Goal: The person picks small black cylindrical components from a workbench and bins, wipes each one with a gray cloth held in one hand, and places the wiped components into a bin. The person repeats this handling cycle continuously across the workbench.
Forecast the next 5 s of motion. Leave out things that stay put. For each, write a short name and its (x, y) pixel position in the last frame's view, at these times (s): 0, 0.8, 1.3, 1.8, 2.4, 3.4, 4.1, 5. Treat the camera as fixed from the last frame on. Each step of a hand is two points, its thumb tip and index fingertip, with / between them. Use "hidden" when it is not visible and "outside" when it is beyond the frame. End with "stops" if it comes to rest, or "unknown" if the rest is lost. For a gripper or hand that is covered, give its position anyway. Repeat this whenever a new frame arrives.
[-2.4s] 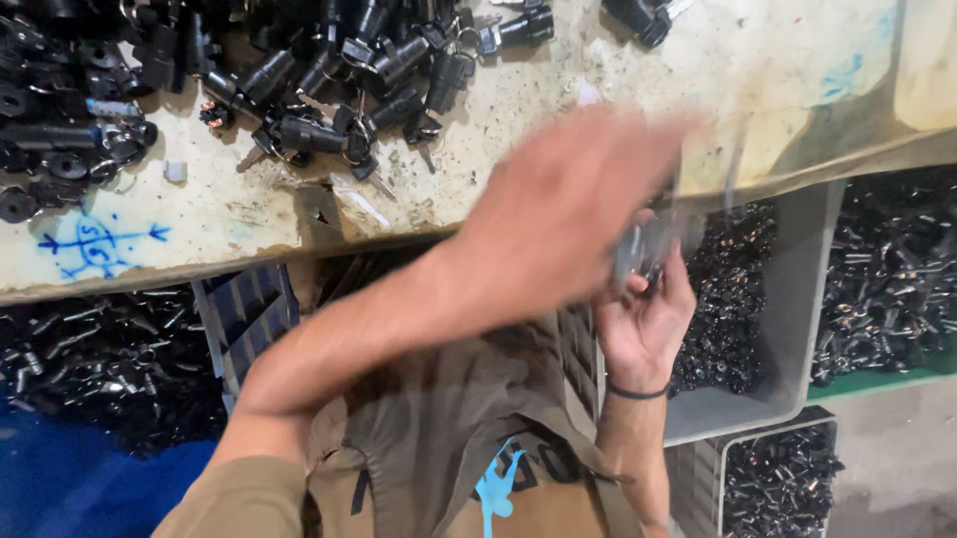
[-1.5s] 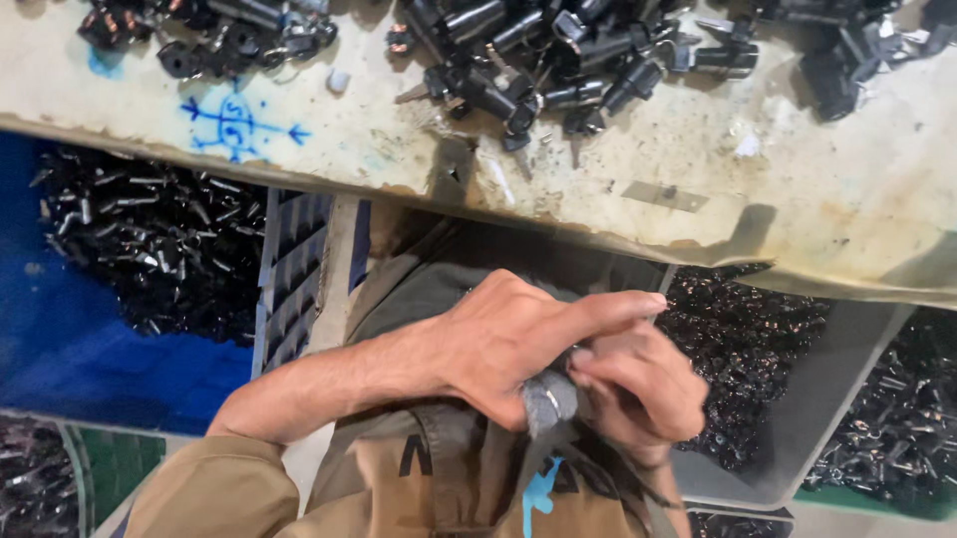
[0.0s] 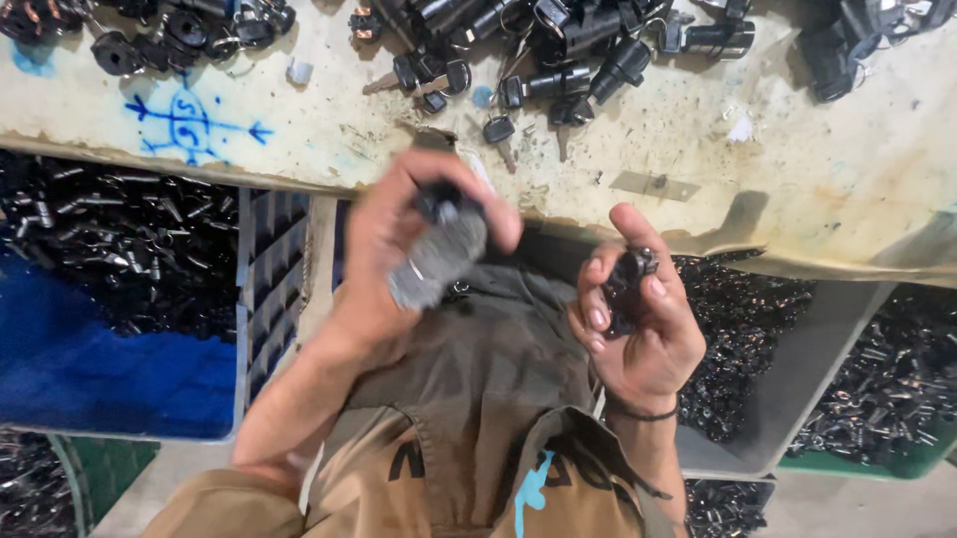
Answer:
black lock barrel with keys: (440, 205) (538, 335) hidden hidden hidden hidden hidden hidden
round black switch insert: (634, 269) (559, 328) hidden hidden hidden hidden hidden hidden
round black switch insert: hidden hidden hidden (635, 310) (599, 329) hidden hidden hidden
round black switch insert: hidden hidden hidden hidden hidden (619, 295) (596, 317) hidden
left hand: (488, 241)/(476, 193) (560, 367)/(587, 256) (415, 344)/(438, 241) (466, 19)/outside (561, 353)/(566, 277) unknown
right hand: (655, 286)/(627, 214) (566, 337)/(588, 322) (585, 324)/(592, 299) (663, 313)/(632, 269) (605, 342)/(636, 317) (646, 298)/(619, 266) (605, 325)/(640, 301) (626, 259)/(605, 228)

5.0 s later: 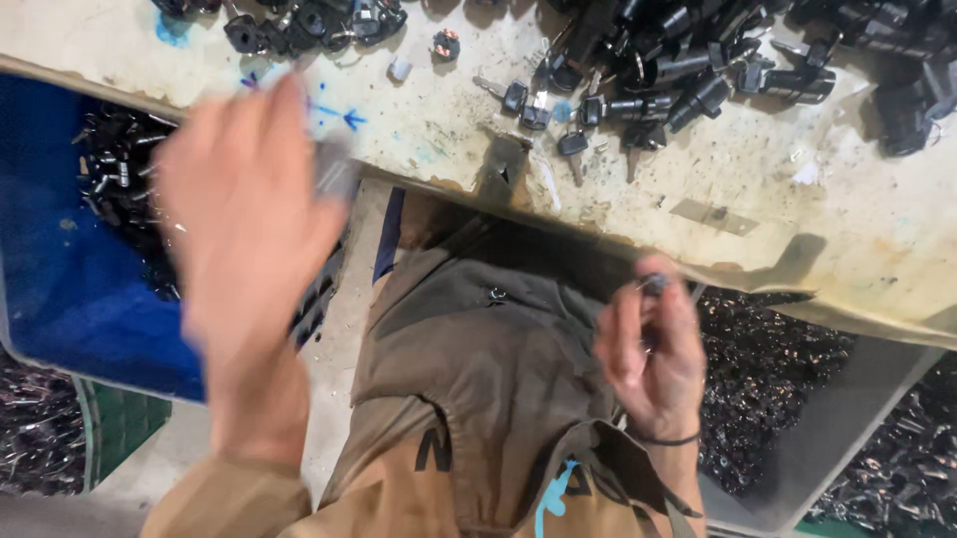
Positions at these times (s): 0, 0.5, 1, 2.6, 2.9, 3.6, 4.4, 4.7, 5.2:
black lock barrel with keys: hidden hidden hidden hidden hidden hidden (525, 263) (575, 327) (586, 344)
round black switch insert: (653, 284) (701, 332) (662, 308) hidden hidden hidden hidden hidden hidden
round black switch insert: hidden hidden hidden (665, 320) (643, 304) (612, 289) (675, 323) (660, 348) (600, 341)
left hand: (324, 177)/(296, 83) (431, 10)/outside (427, 17)/outside (507, 35)/outside unknown
right hand: (680, 290)/(662, 257) (712, 346)/(704, 298) (689, 320)/(674, 298) (694, 326)/(668, 313) (669, 312)/(647, 289) (639, 297)/(626, 253) (714, 332)/(693, 315) (686, 363)/(714, 348) (605, 347)/(618, 336)

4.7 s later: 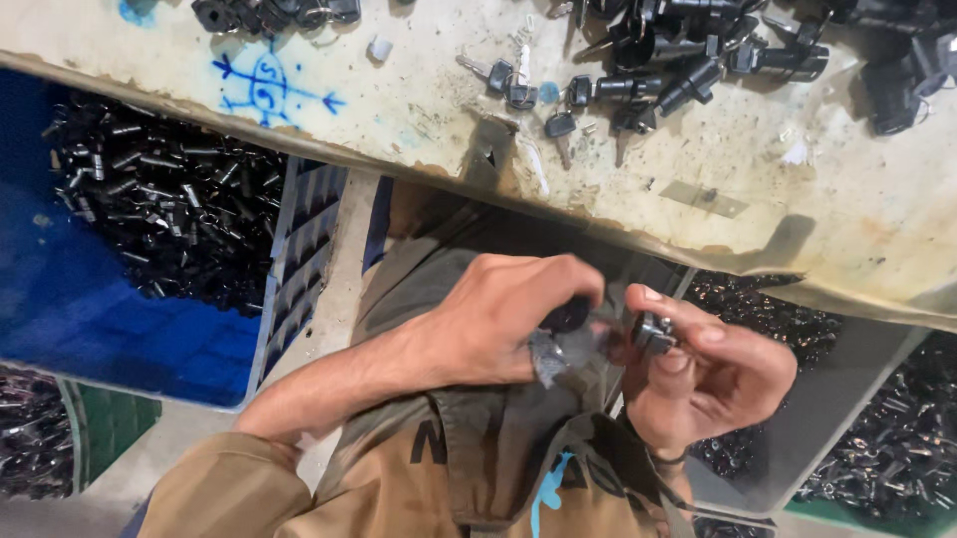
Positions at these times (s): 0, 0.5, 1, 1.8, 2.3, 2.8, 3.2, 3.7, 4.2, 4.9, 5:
black lock barrel with keys: (565, 314) (577, 331) hidden hidden hidden hidden hidden hidden hidden hidden hidden
black lock barrel with keys: hidden hidden hidden hidden outside (558, 254) (605, 349) (598, 360) hidden hidden hidden
black lock barrel with keys: hidden hidden hidden hidden hidden hidden hidden hidden hidden (478, 85) (485, 193)
round black switch insert: (652, 333) (591, 328) hidden hidden hidden hidden hidden hidden hidden hidden hidden
round black switch insert: hidden hidden hidden hidden (837, 413) (848, 404) (701, 326) (609, 358) hidden hidden hidden
left hand: (593, 349)/(603, 291) (591, 363)/(636, 246) (391, 292)/(403, 193) (610, 44)/outside (676, 3)/outside (565, 285)/(592, 259) (620, 370)/(640, 334) (581, 398)/(669, 291) (386, 301)/(392, 209) (561, 108)/(534, 84) (568, 210)/(557, 183)
right hand: (678, 347)/(705, 332) (596, 334)/(609, 322) (699, 315)/(725, 298) (662, 290)/(664, 268) (884, 393)/(890, 380) (889, 405)/(907, 381) (724, 336)/(721, 312) (603, 368)/(629, 356) (728, 313)/(714, 298) (663, 323)/(659, 284) (666, 336)/(667, 296)

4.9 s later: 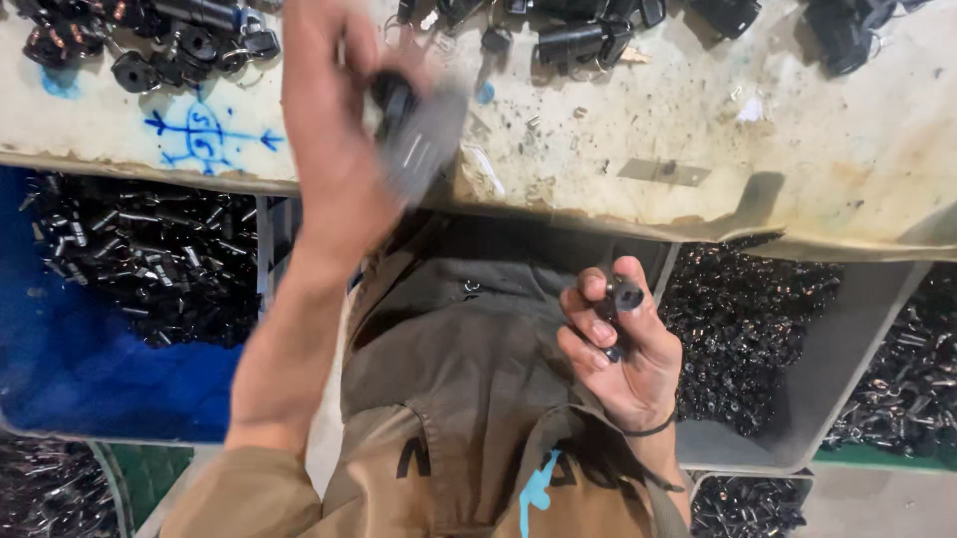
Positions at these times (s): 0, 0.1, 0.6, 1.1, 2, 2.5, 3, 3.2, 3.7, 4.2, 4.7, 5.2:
black lock barrel with keys: (392, 99) (420, 205) (586, 306) hidden hidden hidden hidden hidden hidden hidden hidden hidden
black lock barrel with keys: (571, 43) (571, 43) (571, 43) (571, 43) (571, 43) (571, 43) (571, 43) (571, 43) (584, 37) (535, 295) hidden hidden
round black switch insert: hidden hidden hidden hidden (671, 277) (570, 322) hidden hidden hidden hidden hidden hidden
round black switch insert: hidden hidden hidden hidden hidden hidden hidden (651, 242) (660, 307) (638, 322) hidden hidden
left hand: (483, 106)/(448, 88) (507, 209)/(490, 183) (562, 322)/(579, 300) (521, 410)/(620, 276) unknown
right hand: (637, 301)/(627, 263) (642, 314)/(636, 274) (639, 308)/(634, 288) (569, 370)/(579, 342) (702, 283)/(666, 243) (574, 323)/(589, 314) (551, 345)/(538, 319) (683, 269)/(675, 219) (695, 304)/(655, 287) (651, 337)/(677, 317) (575, 360)/(570, 333) (561, 331)/(567, 318)

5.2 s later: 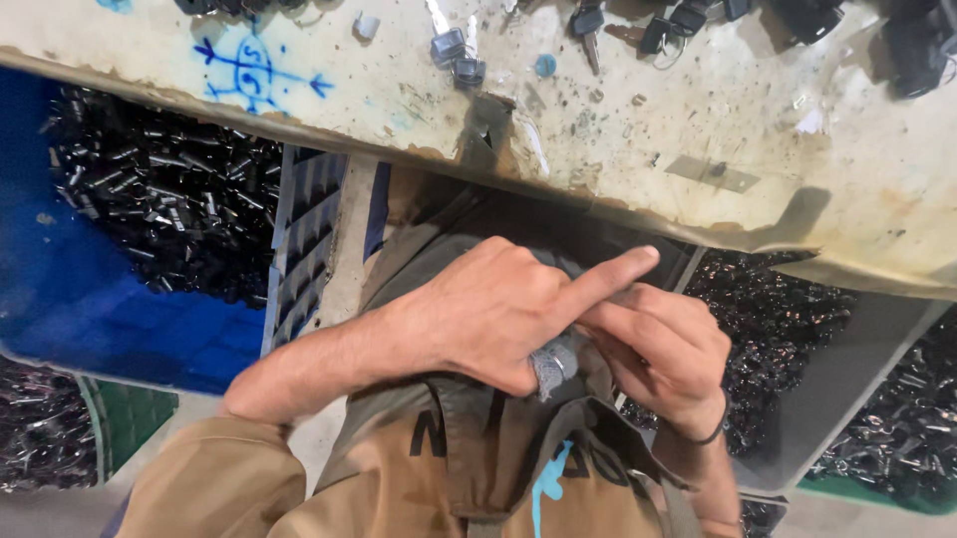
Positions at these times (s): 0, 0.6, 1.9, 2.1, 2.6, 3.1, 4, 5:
black lock barrel with keys: hidden hidden outside (536, 146) (603, 325) (580, 335) hidden hidden
round black switch insert: hidden hidden (699, 288) (681, 273) (621, 312) (595, 333) hidden hidden
left hand: (529, 355)/(644, 241) (521, 361)/(649, 238) (585, 17)/outside (593, 207)/(570, 142) (598, 368)/(664, 248) (564, 391)/(655, 248) outside (570, 383)/(661, 262)
right hand: (585, 324)/(595, 311) (583, 331)/(594, 315) (717, 301)/(711, 255) (695, 290)/(696, 249) (626, 334)/(650, 311) (582, 336)/(604, 319) (715, 311)/(690, 270) (609, 356)/(627, 326)

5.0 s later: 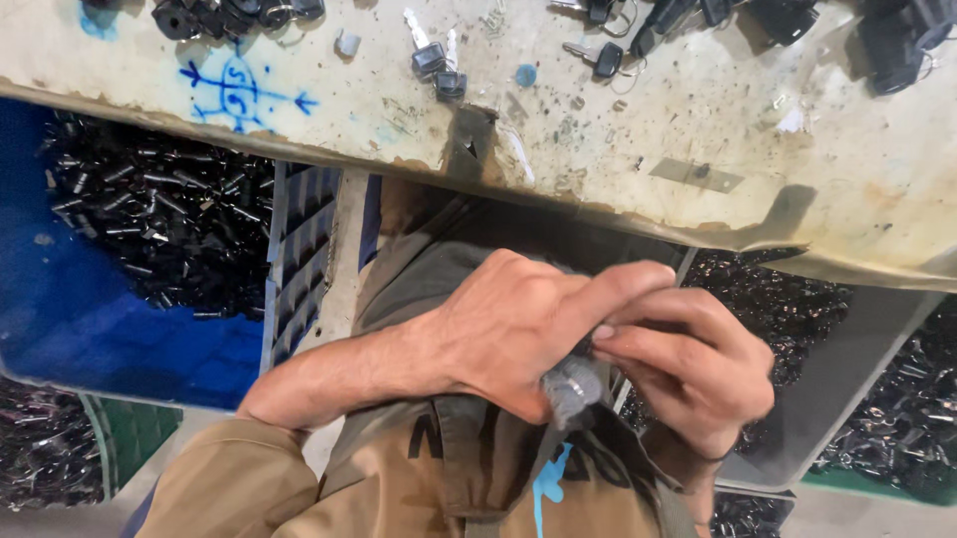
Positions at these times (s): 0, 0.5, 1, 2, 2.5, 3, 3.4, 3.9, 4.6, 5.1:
black lock barrel with keys: hidden hidden hidden hidden hidden hidden hidden outside (521, 182) (573, 313)
round black switch insert: hidden (719, 223) (670, 292) hidden hidden hidden hidden hidden hidden hidden
round black switch insert: hidden hidden hidden hidden hidden hidden (751, 336) (881, 373) (663, 296) (612, 318)
left hand: (562, 386)/(645, 264) (269, 239)/(219, 131) unknown
right hand: (599, 358)/(615, 328) (753, 259)/(747, 214) (712, 300)/(687, 287) (592, 366)/(592, 328) (731, 279)/(754, 273) (668, 237)/(649, 218) (787, 308)/(784, 290) (892, 377)/(892, 364) (696, 303)/(683, 280) (620, 334)/(651, 315)

